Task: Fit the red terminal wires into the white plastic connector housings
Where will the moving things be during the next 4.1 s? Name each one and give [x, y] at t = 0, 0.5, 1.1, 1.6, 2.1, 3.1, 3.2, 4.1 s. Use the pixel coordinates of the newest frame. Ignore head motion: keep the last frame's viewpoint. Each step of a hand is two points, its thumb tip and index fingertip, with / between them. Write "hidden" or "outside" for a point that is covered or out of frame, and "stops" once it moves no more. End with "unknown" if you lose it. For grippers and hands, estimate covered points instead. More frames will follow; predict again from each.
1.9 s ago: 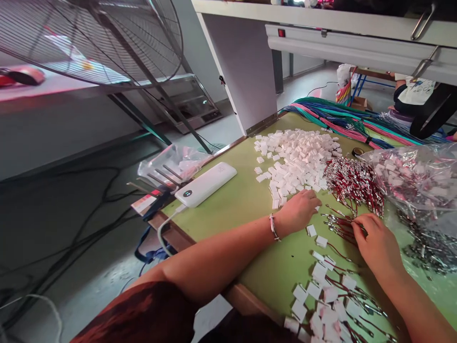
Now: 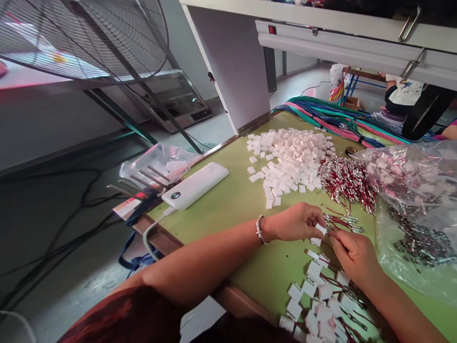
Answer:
white plastic connector housing: [321, 229] [317, 237] [325, 242] [325, 239] [313, 258] hidden hidden hidden
red terminal wire: [329, 235] [325, 243] [332, 249] [333, 243] [324, 260] hidden hidden hidden
white plastic connector housing: hidden hidden hidden hidden [307, 232] [308, 211] [310, 210] [321, 221]
red terminal wire: hidden hidden hidden hidden hidden [328, 220] [325, 220] [326, 229]
left hand: [240, 239]/[238, 232] [235, 249]/[235, 241] [243, 250]/[240, 241] [242, 247]/[241, 237] [222, 237]/[226, 233] [238, 207]/[233, 212] [237, 207]/[236, 211] [243, 219]/[239, 219]
right hand: [248, 238]/[242, 243] [247, 244]/[241, 248] [246, 246]/[242, 254] [249, 242]/[247, 252] [239, 260]/[244, 268] [256, 229]/[251, 225] [253, 233]/[247, 227] [249, 236]/[246, 240]

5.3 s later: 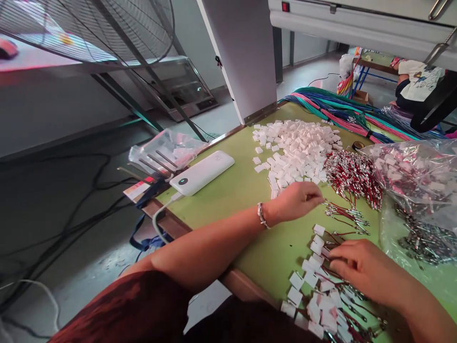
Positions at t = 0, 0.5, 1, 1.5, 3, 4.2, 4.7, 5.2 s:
white plastic connector housing: hidden hidden hidden hidden [333, 225] [330, 239] [312, 238] hidden
red terminal wire: hidden hidden hidden [330, 212] [344, 230] [343, 243] [323, 239] hidden
left hand: [238, 200]/[235, 206] [242, 238]/[240, 239] [245, 249]/[242, 253] [206, 191]/[191, 193] [249, 217]/[245, 216] [246, 231]/[243, 221] [198, 199]/[191, 195] [227, 210]/[226, 212]
right hand: [253, 257]/[258, 272] [259, 230]/[259, 233] [266, 237]/[265, 238] [260, 222]/[260, 226] [255, 231]/[255, 243] [249, 238]/[258, 259] [253, 239]/[252, 246] [259, 227]/[254, 230]

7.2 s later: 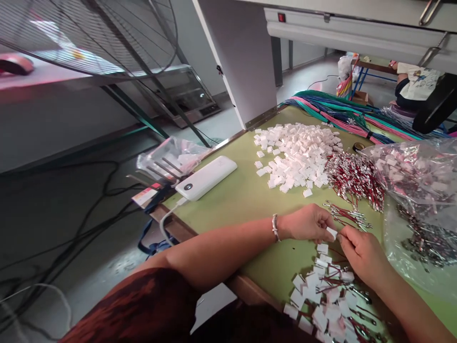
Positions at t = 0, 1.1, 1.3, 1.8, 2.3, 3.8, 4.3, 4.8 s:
white plastic connector housing: [331, 232] [323, 248] [323, 248] [323, 248] [323, 248] hidden hidden hidden
red terminal wire: [339, 235] [337, 252] [337, 252] [337, 252] hidden hidden hidden hidden
white plastic connector housing: hidden [314, 200] [325, 213] [331, 222] [332, 231] [320, 237] [320, 237] hidden
red terminal wire: hidden [344, 219] [340, 220] [341, 233] [340, 237] [334, 248] [334, 248] hidden
white plastic connector housing: hidden hidden hidden hidden hidden [328, 215] [334, 221] [323, 224]
left hand: [250, 244]/[250, 238] [230, 206]/[232, 208] [243, 217]/[246, 218] [247, 226]/[257, 223] [251, 238]/[250, 234] [249, 211]/[245, 214] [253, 223]/[248, 220] [255, 231]/[248, 231]
right hand: [256, 237]/[260, 251] [263, 228]/[263, 231] [262, 229]/[261, 232] [255, 236]/[258, 249] [248, 240]/[257, 253] [260, 229]/[256, 234] [262, 227]/[261, 235] [255, 235]/[254, 243]

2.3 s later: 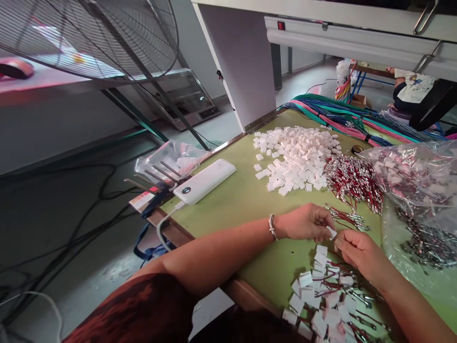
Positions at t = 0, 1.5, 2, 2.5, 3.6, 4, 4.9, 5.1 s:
white plastic connector housing: [331, 232] [319, 238] [319, 238] hidden hidden hidden hidden hidden
red terminal wire: [338, 238] [333, 250] [333, 250] hidden hidden hidden hidden hidden
white plastic connector housing: hidden [326, 217] [331, 223] [323, 225] [309, 235] stops
red terminal wire: hidden [336, 225] [342, 224] [329, 228] [318, 245] stops
red terminal wire: hidden hidden hidden hidden hidden [325, 215] [330, 223] [329, 227]
left hand: [250, 240]/[249, 236] [247, 213]/[243, 216] [252, 225]/[247, 222] [254, 233]/[247, 233] [209, 172]/[204, 176] [213, 192]/[216, 187] [244, 216]/[245, 214] [244, 219]/[248, 217]
right hand: [247, 242]/[256, 255] [259, 231]/[255, 236] [261, 229]/[260, 237] [254, 237]/[253, 245] [264, 231]/[259, 233] [262, 221]/[262, 223] [258, 228]/[256, 235] [255, 230]/[255, 242]

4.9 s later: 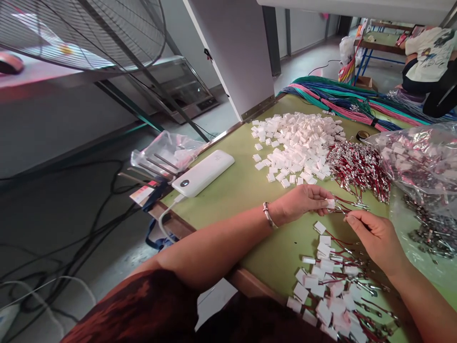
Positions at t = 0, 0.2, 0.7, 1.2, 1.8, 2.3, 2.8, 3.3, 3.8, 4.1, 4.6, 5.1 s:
white plastic connector housing: [331, 203] [333, 207] [333, 213] [334, 214] [323, 238] [323, 238] [323, 238] [323, 238] [323, 238] [323, 238] hidden hidden
red terminal wire: [343, 212] [342, 217] [343, 223] [342, 219] hidden hidden hidden hidden hidden hidden hidden hidden
white plastic connector housing: hidden hidden hidden hidden hidden [319, 182] [321, 189] [321, 192] [326, 200] [329, 203] [330, 209] [335, 207]
left hand: [248, 206]/[249, 204] [248, 209]/[252, 207] [247, 216]/[254, 214] [252, 222]/[257, 217] [226, 188]/[230, 185] [226, 188]/[224, 190] [234, 194]/[237, 190] [243, 202]/[246, 196] [247, 200]/[252, 194] [252, 210]/[249, 205] [256, 218]/[253, 216] [254, 210]/[251, 209]
right hand: [263, 218]/[260, 226] [260, 220]/[259, 233] [259, 223]/[261, 237] [255, 226]/[263, 241] [263, 213]/[261, 216] [267, 218]/[266, 221] [264, 218]/[263, 226] [264, 221]/[260, 224] [257, 225]/[260, 241] [260, 225]/[260, 234] [256, 226]/[255, 235] [257, 221]/[254, 228]

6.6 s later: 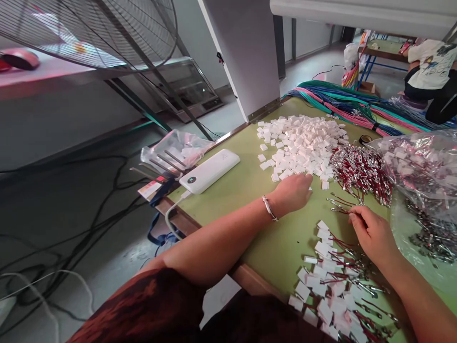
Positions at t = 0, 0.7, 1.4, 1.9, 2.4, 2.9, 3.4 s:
white plastic connector housing: [309, 189] [331, 211] [328, 232] [322, 233] stops
red terminal wire: [343, 211] [341, 216] [337, 236] hidden hidden hidden hidden
white plastic connector housing: [326, 185] [326, 185] [326, 185] [322, 191] [323, 196] [334, 208] [334, 212]
left hand: [223, 192]/[222, 189] [252, 205]/[252, 212] [245, 192]/[247, 183] [231, 194]/[241, 191] [241, 199]/[244, 194] [252, 216]/[256, 208] [250, 220]/[255, 212]
right hand: [266, 216]/[263, 218] [261, 220]/[260, 229] [254, 232]/[257, 246] [264, 215]/[262, 219] [268, 215]/[264, 222] [263, 223]/[261, 239] [265, 225]/[262, 231]

